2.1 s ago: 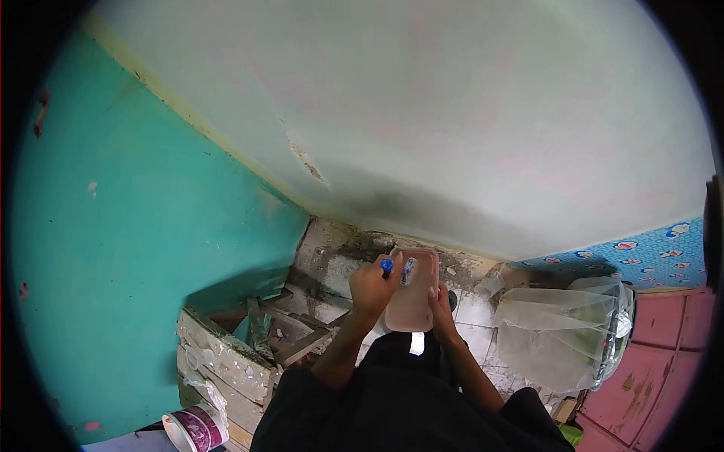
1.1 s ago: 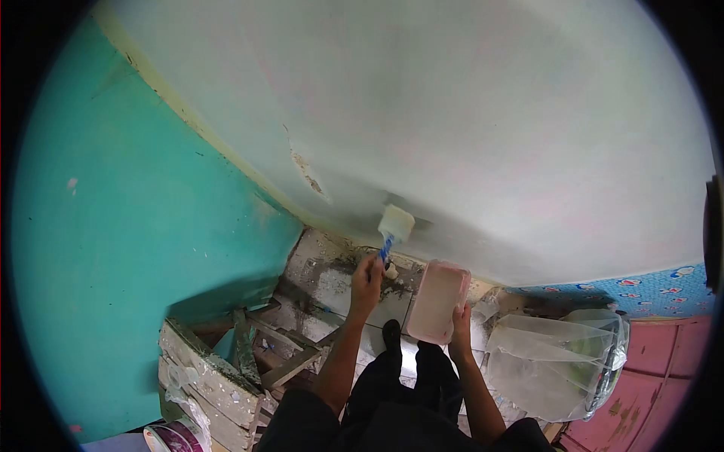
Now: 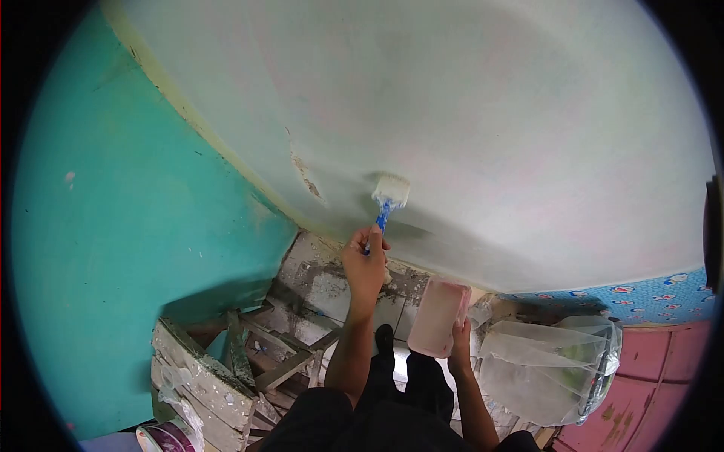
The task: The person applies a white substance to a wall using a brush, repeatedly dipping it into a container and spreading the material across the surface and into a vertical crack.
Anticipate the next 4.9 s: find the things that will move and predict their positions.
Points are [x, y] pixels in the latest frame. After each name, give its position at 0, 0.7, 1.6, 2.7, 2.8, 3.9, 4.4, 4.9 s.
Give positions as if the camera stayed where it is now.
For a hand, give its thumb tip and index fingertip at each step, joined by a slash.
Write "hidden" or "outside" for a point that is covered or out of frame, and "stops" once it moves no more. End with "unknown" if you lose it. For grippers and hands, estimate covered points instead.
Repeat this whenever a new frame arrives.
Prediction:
blue-handled paint brush: [386, 207] [381, 255] [391, 183] [362, 183] [369, 202] [356, 173] [363, 222] [349, 126]
pink plastic container: [439, 318] [446, 325] [438, 319] [425, 329] [424, 331] [421, 326] [427, 328] [437, 300]
left hand: [376, 229]/[381, 236] [376, 259]/[378, 266] [379, 214]/[379, 210] [351, 212]/[356, 208] [361, 224]/[364, 221] [344, 204]/[352, 205] [354, 232]/[355, 241] [336, 173]/[349, 174]
right hand: [458, 321]/[457, 312] [463, 328]/[463, 321] [457, 324]/[459, 312] [443, 332]/[447, 321] [440, 333]/[446, 322] [439, 329]/[445, 316] [446, 330]/[450, 315] [458, 301]/[458, 283]

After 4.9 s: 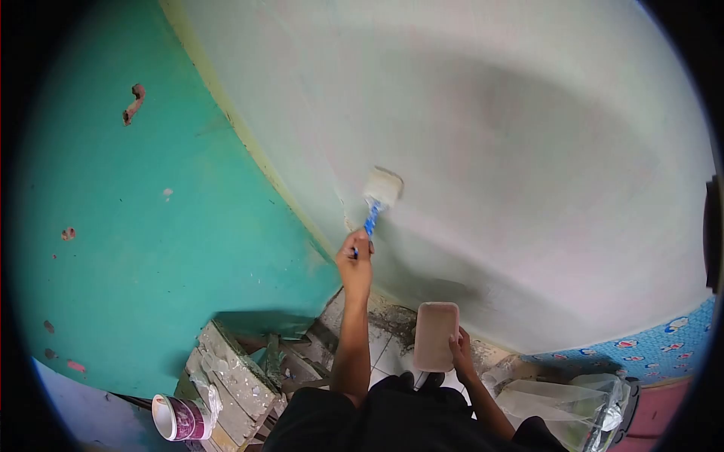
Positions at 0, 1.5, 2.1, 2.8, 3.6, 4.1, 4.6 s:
blue-handled paint brush: [374, 210] [388, 288] [391, 288] [388, 293] [351, 222] [290, 108] [361, 191]
pink plastic container: [437, 337] [407, 309] [405, 311] [415, 293] [403, 298] [405, 304] [414, 309]
left hand: [364, 237]/[373, 238] [383, 279]/[378, 282] [391, 279]/[385, 282] [366, 312]/[387, 301] [346, 230]/[348, 221] [292, 116]/[291, 104] [354, 220]/[360, 219]
right hand: [451, 338]/[457, 327] [426, 310]/[430, 303] [423, 310]/[426, 304] [432, 295]/[435, 291] [419, 300]/[426, 297] [420, 307]/[426, 304] [428, 313]/[436, 310]

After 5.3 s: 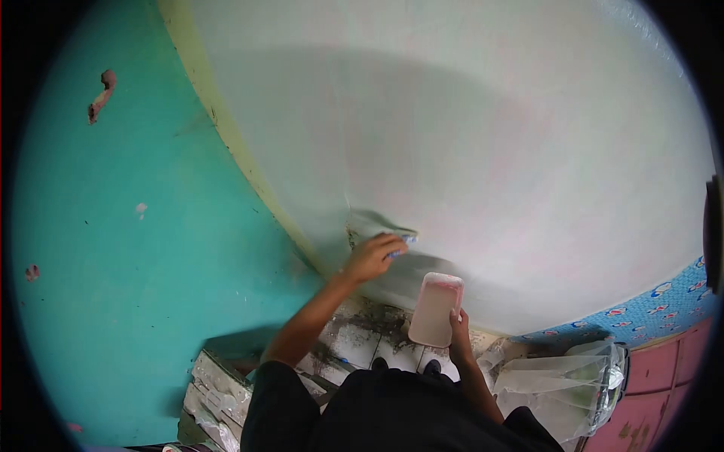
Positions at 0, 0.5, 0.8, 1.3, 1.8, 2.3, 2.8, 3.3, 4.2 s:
blue-handled paint brush: [405, 241] outside [396, 80] [401, 262] [428, 91] hidden [418, 198] hidden [430, 116]
left hand: [393, 255]/[403, 247] outside [379, 127]/[402, 117] [387, 280]/[401, 274] [414, 92]/[421, 85] unknown

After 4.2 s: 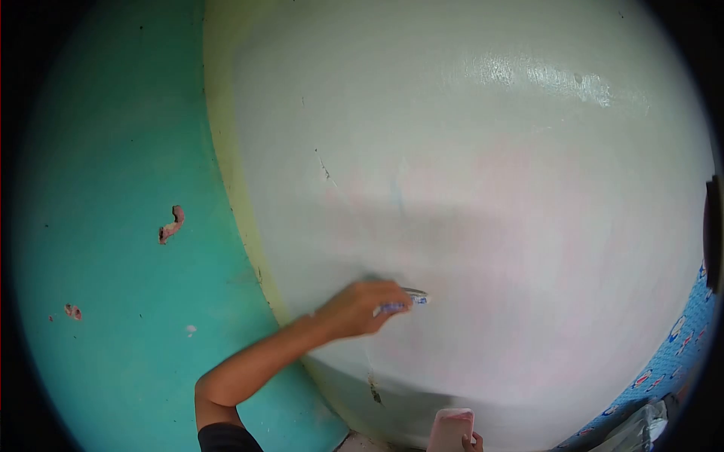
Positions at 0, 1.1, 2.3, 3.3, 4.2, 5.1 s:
blue-handled paint brush: [407, 301] [380, 225] [343, 157] [343, 101] [416, 419] [420, 424]
pink plastic container: [450, 434] [442, 426] [434, 444] [451, 443] [450, 436] [429, 440]
left hand: [396, 308]/[409, 301] [357, 255]/[375, 249] [331, 193]/[339, 176] [335, 118]/[336, 110] [409, 427]/[412, 422] [424, 420]/[420, 419]
right hand: [461, 437]/[471, 431] [452, 434]/[461, 429] [445, 444]/[457, 435] [464, 442]/[472, 436] [465, 434]/[469, 429] [446, 434]/[445, 430]

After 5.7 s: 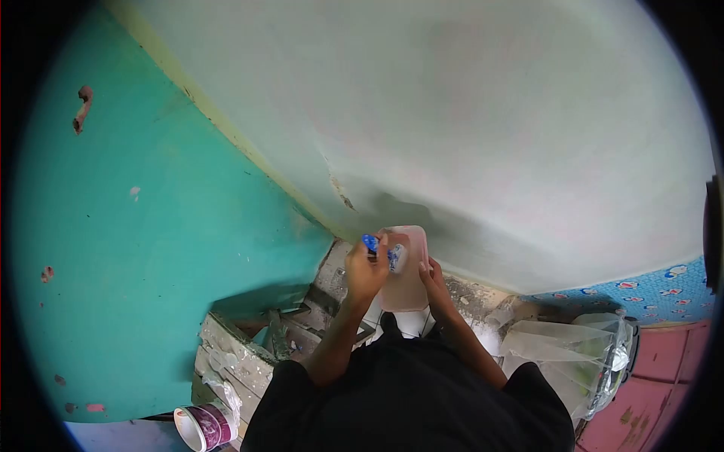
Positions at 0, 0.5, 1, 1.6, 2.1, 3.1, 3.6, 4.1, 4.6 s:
blue-handled paint brush: [388, 254] [379, 250] [331, 178] [299, 145] [218, 24] [312, 130] outside [358, 215] [286, 131]
pink plastic container: [404, 269] [426, 259] [421, 261] [422, 263] [430, 269] [457, 284] [458, 289] [456, 288] [449, 286]
left hand: [383, 240]/[378, 240] [349, 256]/[356, 251] [319, 201]/[322, 194] [289, 146]/[295, 147] [195, 53]/[207, 45] [297, 124]/[308, 134] [184, 17]/[202, 14] [346, 226]/[350, 221] [273, 130]/[280, 136]
right hand: [423, 265]/[424, 257] [446, 255]/[446, 251] [441, 258]/[442, 254] [442, 260]/[442, 255] [449, 266]/[450, 262] [475, 280]/[474, 273] [477, 285]/[474, 279] [475, 283]/[474, 278] [467, 282]/[467, 276]

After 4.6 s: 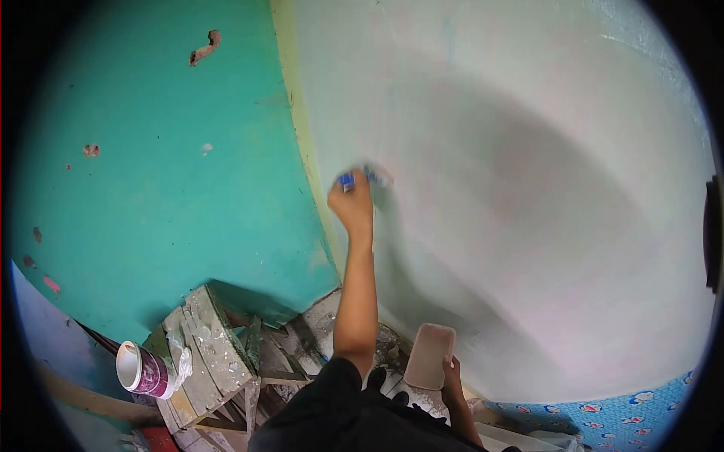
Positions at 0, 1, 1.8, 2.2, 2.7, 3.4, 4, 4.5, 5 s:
blue-handled paint brush: [365, 176] [366, 277] [377, 268] [372, 256] [371, 264] [374, 245] [379, 272] stops
pink plastic container: [430, 357] [408, 337] [412, 343] [412, 342] [408, 342] [409, 344] [419, 344] stops
left hand: [357, 171]/[358, 177] [358, 278]/[361, 278] [363, 275]/[368, 274] [363, 257]/[365, 255] [359, 272]/[361, 270] [359, 258]/[363, 254] [371, 271]/[373, 270] [368, 271]/[372, 269] [374, 268]/[376, 266]
right hand: [447, 358]/[448, 355] [424, 336]/[427, 337] [428, 344]/[430, 344] [427, 343]/[430, 343] [423, 342]/[427, 341] [422, 344]/[426, 343] [433, 344]/[436, 345] stops

